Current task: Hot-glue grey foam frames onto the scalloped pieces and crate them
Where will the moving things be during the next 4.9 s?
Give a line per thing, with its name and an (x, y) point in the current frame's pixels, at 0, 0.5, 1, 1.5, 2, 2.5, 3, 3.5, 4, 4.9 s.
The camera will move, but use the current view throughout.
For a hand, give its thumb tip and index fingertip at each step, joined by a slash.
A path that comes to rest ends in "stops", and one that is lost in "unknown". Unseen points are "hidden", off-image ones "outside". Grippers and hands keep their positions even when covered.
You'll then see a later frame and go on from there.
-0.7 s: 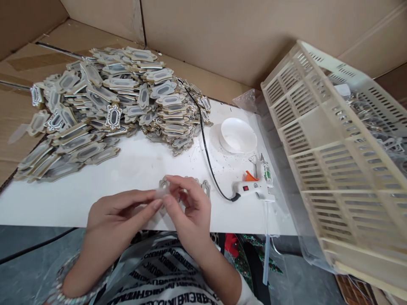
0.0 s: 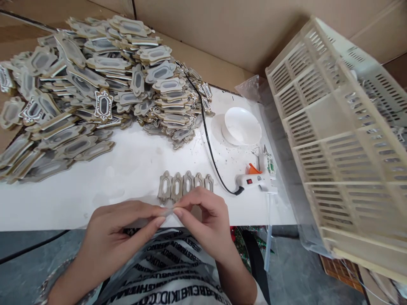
grey scalloped frame: (165, 186) (165, 186) (165, 186) (165, 186) (165, 186) (170, 180) (165, 181) stops
stack of translucent inserts: (168, 213) (144, 196) (142, 195) (148, 195) stops
left hand: (164, 214)/(171, 215) (135, 199)/(134, 194) (133, 198)/(132, 195) (141, 199)/(143, 196) (138, 197)/(139, 197) stops
right hand: (175, 207)/(173, 213) (174, 196)/(161, 195) (171, 191)/(159, 194) (172, 189)/(164, 187) (163, 193)/(160, 186) (164, 190)/(164, 184) (171, 188)/(166, 189) (170, 186)/(166, 189) (171, 185)/(165, 189) (171, 198)/(165, 191)

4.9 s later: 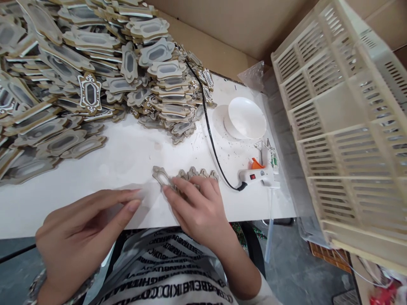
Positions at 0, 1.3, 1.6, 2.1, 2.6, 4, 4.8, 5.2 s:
stack of translucent inserts: (144, 196) (147, 196) (150, 204) (154, 208) (148, 206) (157, 209) (156, 205) (154, 205)
left hand: (134, 198)/(134, 196) (135, 198)/(135, 196) (138, 204)/(141, 202) (142, 209)/(148, 213) (140, 205)/(144, 206) (146, 210)/(155, 212) (144, 209)/(153, 209) (140, 206)/(143, 209)
right hand: (172, 197)/(165, 189) (176, 196)/(176, 183) (154, 208)/(150, 198) (163, 197)/(166, 211) (189, 187)/(181, 188) (164, 206)/(159, 212) (160, 203)/(169, 215) (184, 198)/(182, 205)

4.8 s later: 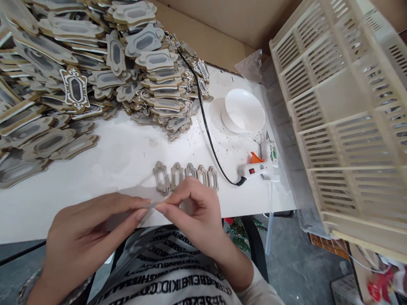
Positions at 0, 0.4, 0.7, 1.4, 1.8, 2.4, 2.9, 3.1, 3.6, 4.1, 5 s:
stack of translucent inserts: (151, 205) (150, 205) (151, 204) (151, 203) (151, 203) (150, 207) (150, 207) (150, 207) (150, 207) (165, 223) hidden
left hand: (139, 209)/(149, 209) (135, 206)/(138, 209) (135, 206)/(140, 209) (135, 205)/(140, 207) (137, 206)/(143, 208) (136, 208)/(145, 212) (135, 208)/(144, 209) (136, 208)/(145, 210) (135, 208)/(144, 210) (149, 220)/(165, 222) (151, 216)/(159, 221)
right hand: (155, 203)/(165, 215) (180, 197)/(177, 203) (201, 185)/(193, 184) (197, 183)/(191, 179) (195, 188)/(190, 183) (206, 186)/(203, 191) (214, 179)/(207, 182) (213, 179)/(205, 181) (206, 182)/(203, 183) (169, 226)/(162, 226) (223, 185)/(217, 185)

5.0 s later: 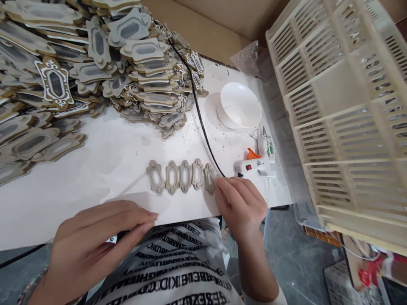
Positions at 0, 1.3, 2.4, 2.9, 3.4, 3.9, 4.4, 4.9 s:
white hot glue gun: (261, 164) (261, 164) (351, 164) (385, 156) (317, 129) (292, 127) (299, 130) (289, 155)
grey scalloped frame: (209, 179) (209, 179) (209, 179) (209, 179) (214, 168) (255, 162) (246, 157) (215, 93)
left hand: (144, 218)/(153, 223) (170, 164)/(167, 147) (304, 181)/(313, 171) (208, 186)/(205, 169) (210, 180)/(216, 158) (251, 174)/(246, 155) (254, 159)/(230, 145) (217, 98)/(195, 77)
right hand: (220, 183)/(213, 184) (253, 205)/(255, 201) (290, 191)/(282, 172) (353, 161)/(332, 140) (272, 144)/(273, 131) (250, 151)/(251, 152) (249, 152)/(253, 156) (254, 162)/(245, 164)

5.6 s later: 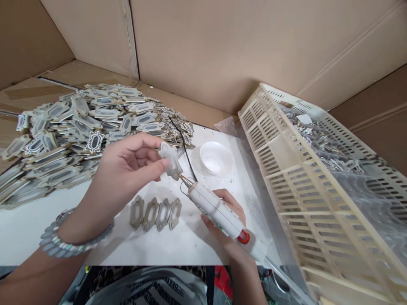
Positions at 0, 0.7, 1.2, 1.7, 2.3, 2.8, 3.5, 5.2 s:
white hot glue gun: (219, 213) (218, 213) (219, 213) (233, 203) (222, 209) (220, 208) (220, 209) (249, 197)
grey scalloped frame: (170, 161) (172, 164) (172, 164) (171, 165) (177, 175) (176, 176) (177, 177) hidden
left hand: (171, 161)/(165, 152) (173, 164)/(172, 157) (172, 165)/(172, 158) (172, 166)/(168, 155) (177, 174)/(180, 162) stops
right hand: (202, 215)/(202, 219) (202, 217)/(202, 214) (203, 216)/(203, 211) (210, 203)/(211, 204) (205, 215)/(209, 214) (207, 214)/(210, 218) (205, 211)/(211, 219) (221, 194)/(224, 208)

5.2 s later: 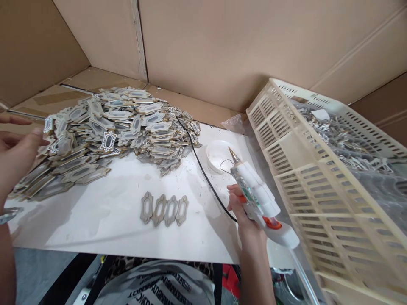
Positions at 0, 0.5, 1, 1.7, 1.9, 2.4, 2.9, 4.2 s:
white hot glue gun: (257, 195) (254, 193) (238, 210) (215, 213) (214, 210) (211, 209) (212, 209) hidden
grey scalloped frame: (147, 208) (146, 208) (158, 178) (176, 166) (176, 166) (175, 166) (174, 167) (228, 232)
right hand: (228, 191)/(231, 205) (227, 191)/(231, 205) (217, 208)/(216, 211) (213, 208)/(204, 208) stops

